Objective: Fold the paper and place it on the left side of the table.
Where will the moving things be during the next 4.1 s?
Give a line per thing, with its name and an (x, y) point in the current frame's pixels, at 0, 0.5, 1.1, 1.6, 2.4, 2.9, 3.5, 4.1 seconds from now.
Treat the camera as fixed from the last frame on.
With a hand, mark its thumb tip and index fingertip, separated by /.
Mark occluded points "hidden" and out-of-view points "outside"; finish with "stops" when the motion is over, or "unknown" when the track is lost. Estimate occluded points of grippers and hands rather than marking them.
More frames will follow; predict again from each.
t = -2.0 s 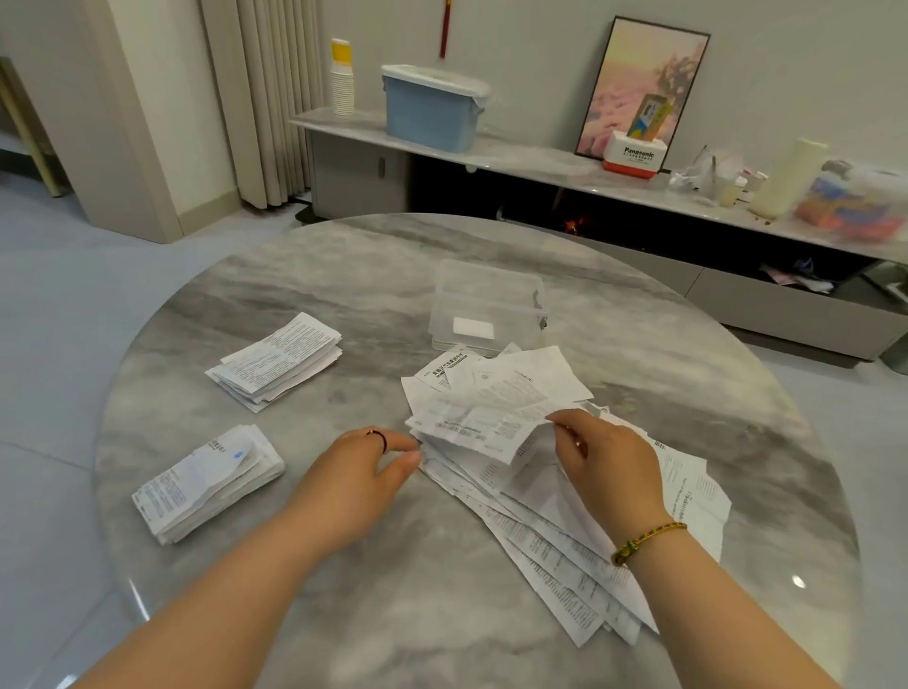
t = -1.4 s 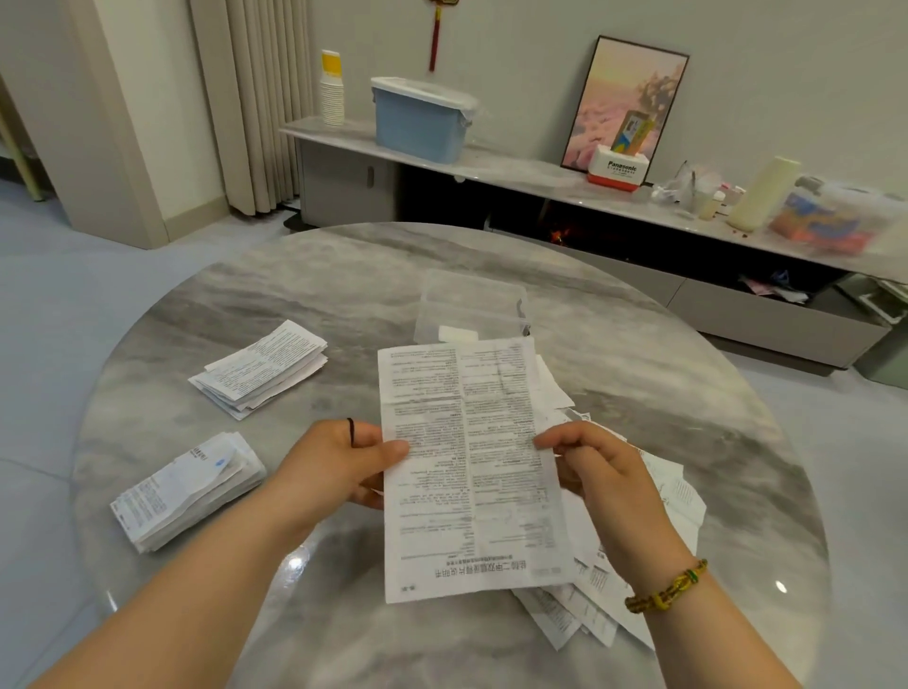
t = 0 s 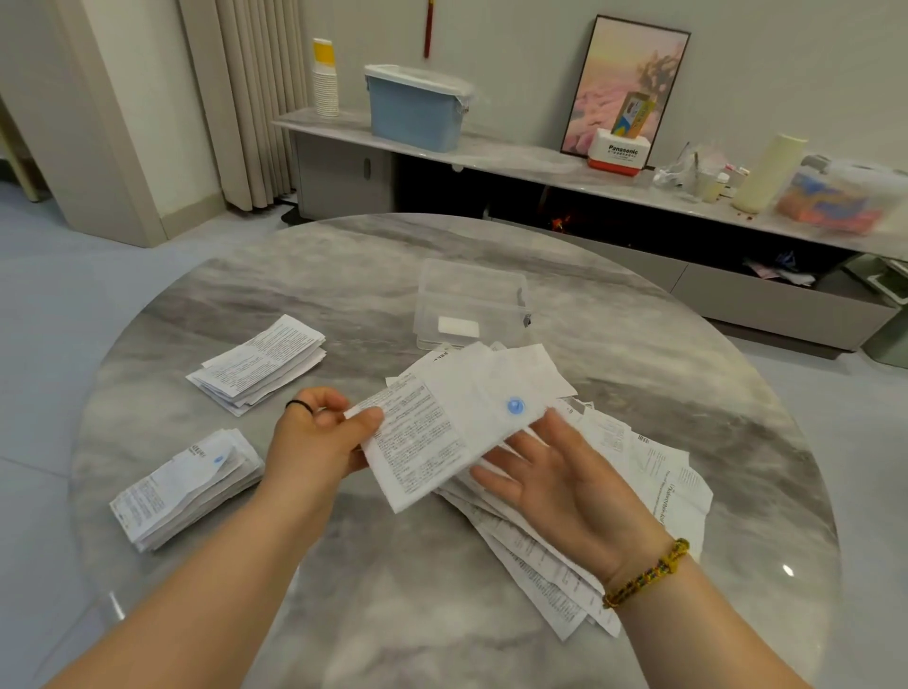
leaflet with blue round logo: (451, 423) (457, 472) (444, 478) (430, 503) (307, 323) (256, 353) (257, 323) (146, 361)
left hand: (377, 407)/(350, 401) (416, 435)/(434, 438) (413, 457)/(422, 476) (396, 500)/(396, 494) (187, 456)/(200, 426) (190, 455)/(206, 407) (141, 406)/(148, 394) (99, 382)/(113, 383)
right hand: (543, 424)/(486, 390) (474, 478)/(456, 471) (470, 470)/(451, 467) (480, 464)/(472, 466) (348, 328)/(339, 320) (310, 349)/(294, 349) (306, 317)/(292, 312) (198, 377)/(182, 371)

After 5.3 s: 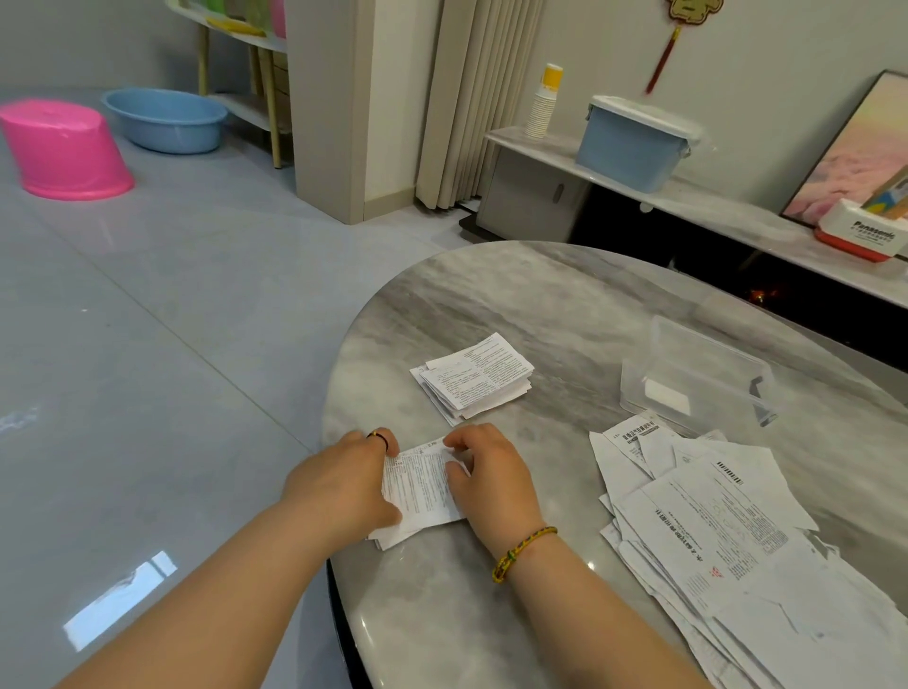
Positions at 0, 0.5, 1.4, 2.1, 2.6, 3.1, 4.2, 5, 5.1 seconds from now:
leaflet with blue round logo: (423, 483) (417, 489) (458, 492) stops
leaflet with barcode and red logo: (704, 528) (704, 528) (704, 528) (691, 519) (741, 520) (764, 583) (724, 634) (666, 519) (635, 485)
left hand: (398, 493)/(400, 430) (417, 491)/(395, 441) (569, 516)/(567, 501) (628, 583)/(624, 506) (626, 580)/(618, 513) (653, 522)/(672, 532) (668, 561)/(697, 570) (499, 427)/(519, 423) (454, 426)/(466, 405)
right hand: (453, 445)/(440, 426) (437, 490)/(423, 502) (733, 573)/(711, 542) (735, 540)/(785, 544) (839, 558)/(807, 587) (857, 612)/(856, 650) (789, 574)/(746, 551) (710, 524)/(704, 526) (678, 490)/(670, 487)

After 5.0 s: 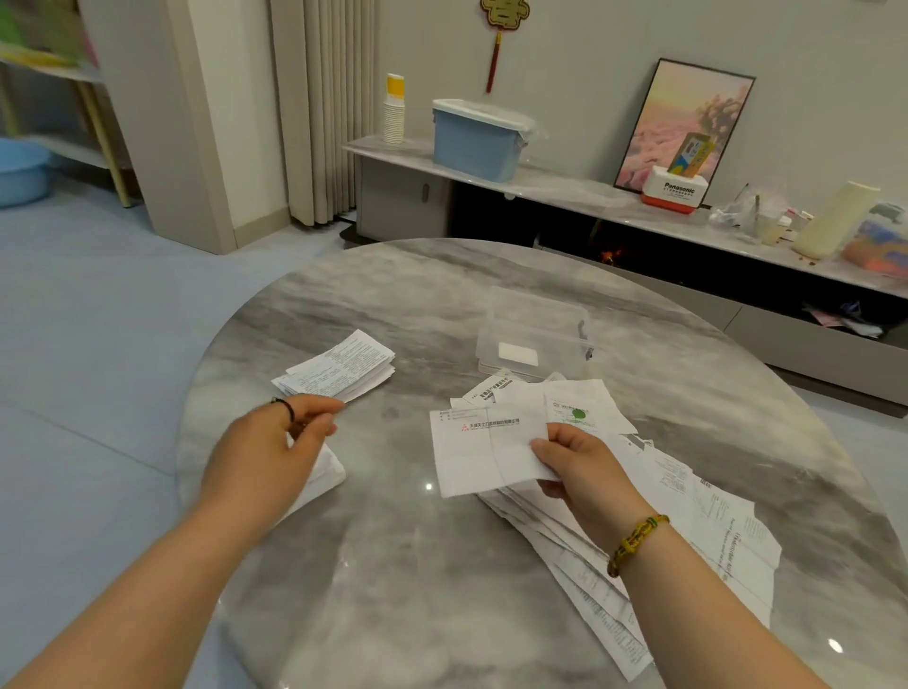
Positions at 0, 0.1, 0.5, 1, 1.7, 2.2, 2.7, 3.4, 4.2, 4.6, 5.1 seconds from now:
leaflet with barcode and red logo: (491, 448) (465, 427) (366, 361) (331, 374) stops
small leaflet with green leaf: (575, 408) (575, 408) (575, 408) (575, 408) (575, 408) (575, 408) (576, 439) (575, 437) (496, 519) (519, 547) (483, 524)
left hand: (327, 404)/(347, 397) (292, 415)/(306, 395) (300, 459)/(311, 410) (294, 457)/(314, 408) (327, 427)/(343, 404) (425, 470)/(440, 439) (457, 514)/(458, 454) (456, 515)/(457, 455) (465, 497)/(481, 491) (452, 505)/(487, 515) (421, 492)/(449, 478)
right hand: (527, 443)/(517, 444) (503, 422)/(490, 421) (403, 342)/(394, 353) (359, 348)/(353, 343) (394, 339)/(394, 332) (549, 430)/(546, 419) (577, 453)/(619, 431) (599, 439)/(589, 446) (510, 492)/(500, 499) (525, 468)/(508, 470) (502, 515)/(495, 492)

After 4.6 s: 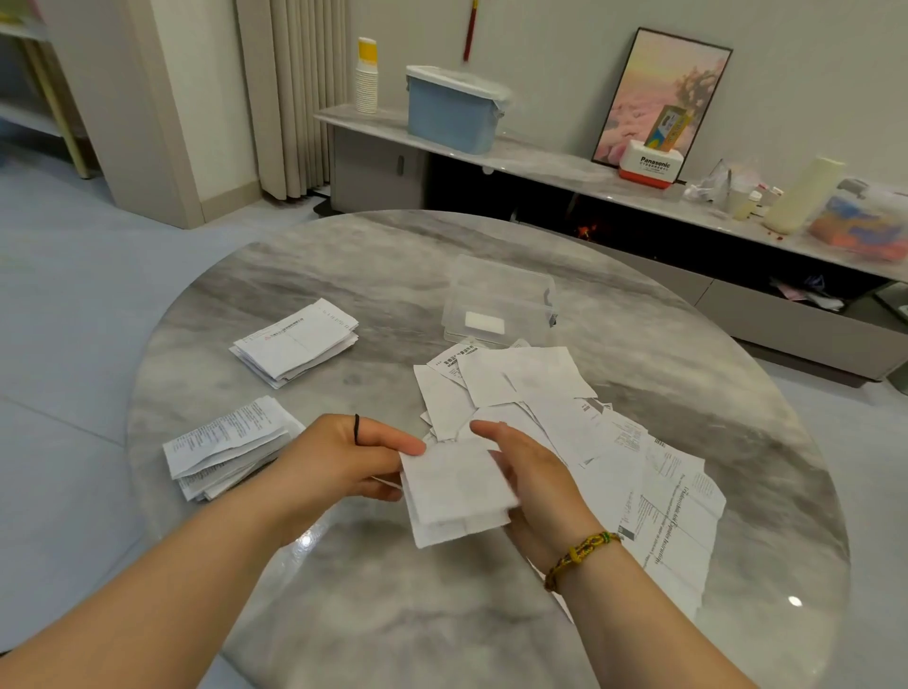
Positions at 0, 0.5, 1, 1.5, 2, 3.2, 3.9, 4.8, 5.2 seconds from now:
small leaflet with green leaf: (457, 492) (426, 474) (361, 402) (367, 396) stops
small leaflet with green leaf: (569, 430) (569, 430) (569, 430) (569, 430) (554, 421) (459, 439) (479, 479) (391, 393) (363, 402)
left hand: (402, 461)/(431, 466) (374, 451)/(402, 436) (343, 467)/(374, 446) (355, 471)/(379, 440) (401, 465)/(397, 413) (440, 430)/(455, 440) (413, 455)/(453, 458) (356, 436)/(382, 421) (364, 471)/(388, 443)
right hand: (478, 425)/(459, 426) (456, 472)/(450, 451) (400, 406)/(397, 382) (439, 388)/(455, 363) (542, 427)/(560, 405) (480, 440)/(480, 444) (490, 442)/(478, 430) (423, 391)/(413, 390) (398, 396)/(397, 392)

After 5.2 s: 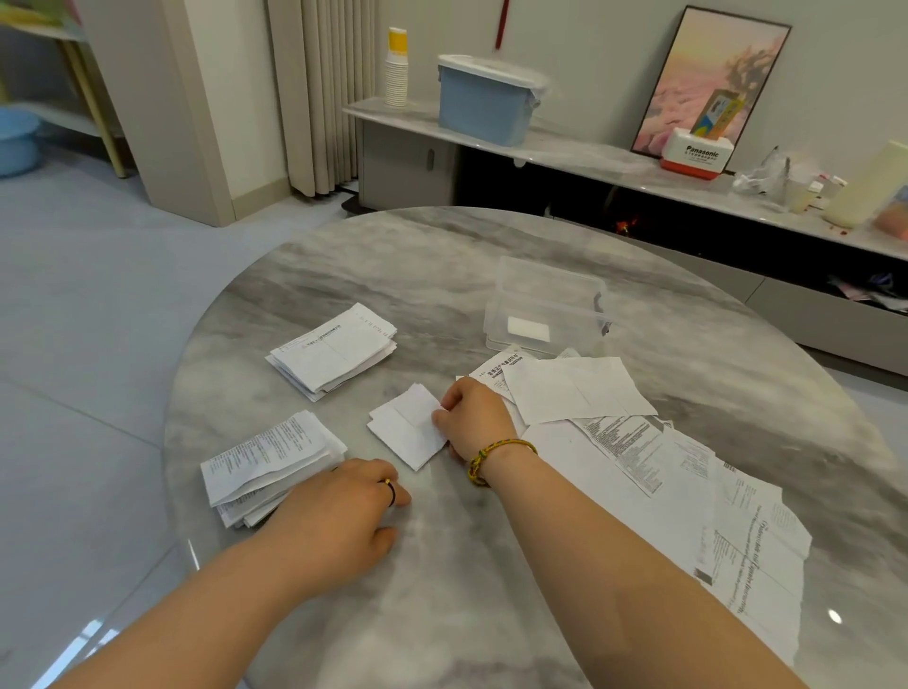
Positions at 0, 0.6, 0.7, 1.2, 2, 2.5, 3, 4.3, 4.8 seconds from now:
leaflet with bold title and blank back: (576, 388) (576, 388) (576, 388) (581, 384) (515, 480) (531, 476) (531, 476) (519, 506) (517, 499)
left hand: (411, 498)/(434, 466) (415, 500)/(435, 463) (418, 495)/(437, 459) (418, 489)/(433, 449) (477, 455)/(496, 471) (481, 462)/(507, 471) (470, 459)/(502, 450) (475, 456)/(479, 450) (466, 449)/(475, 446)
right hand: (441, 411)/(442, 409) (462, 381)/(473, 368) (486, 391)/(502, 366) (547, 408)/(547, 407) (556, 509)/(538, 506) (559, 478)/(552, 482) (564, 485)/(548, 489) (535, 494)/(529, 509) (547, 483)/(538, 500)

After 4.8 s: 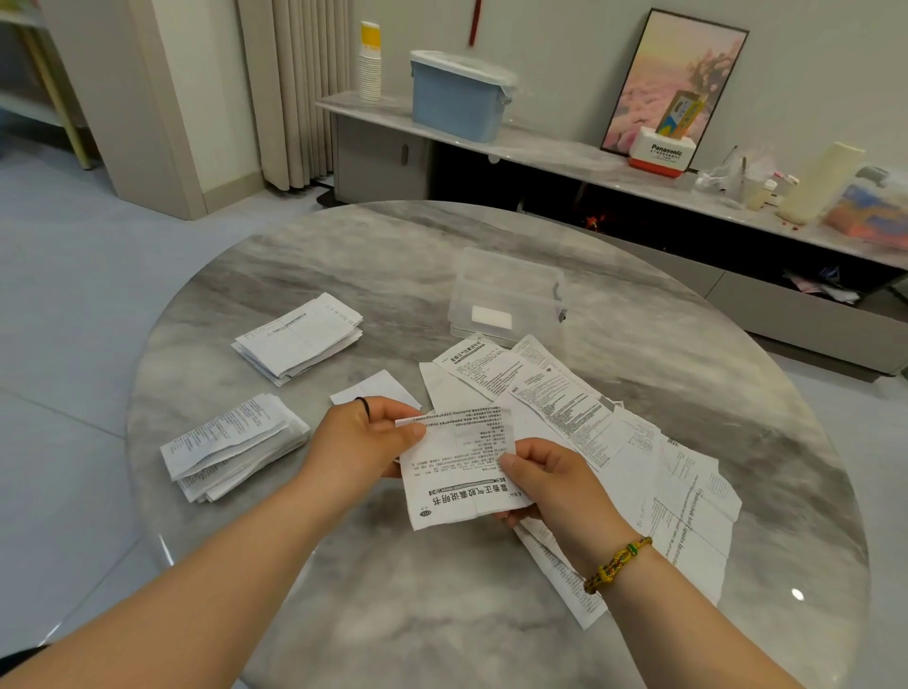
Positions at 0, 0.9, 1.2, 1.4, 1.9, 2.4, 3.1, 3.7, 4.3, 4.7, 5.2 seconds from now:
leaflet with bold title and blank back: (463, 466) (334, 319) (300, 326) (294, 335) stops
leaflet with dense black text: (567, 413) (567, 413) (567, 413) (567, 413) (567, 413) (567, 413) (563, 397) (577, 414) (505, 455) (482, 467) (492, 486)
left hand: (420, 424)/(426, 420) (274, 428)/(274, 388) (277, 433)/(275, 403) (283, 434)/(280, 399) (295, 421)/(287, 381) (375, 417)/(382, 374) (426, 479)/(437, 427) (429, 471)/(439, 425) (468, 446)/(490, 445) (453, 459)/(466, 440) (433, 458)/(461, 458)
right hand: (495, 455)/(485, 469) (378, 311)/(356, 310) (342, 312)/(328, 313) (329, 322)/(314, 317) (323, 313)/(340, 295) (435, 335)/(438, 329) (553, 411)/(587, 389) (600, 392)/(590, 395) (534, 442)/(542, 447) (512, 453)/(516, 457) (515, 456)/(512, 455)

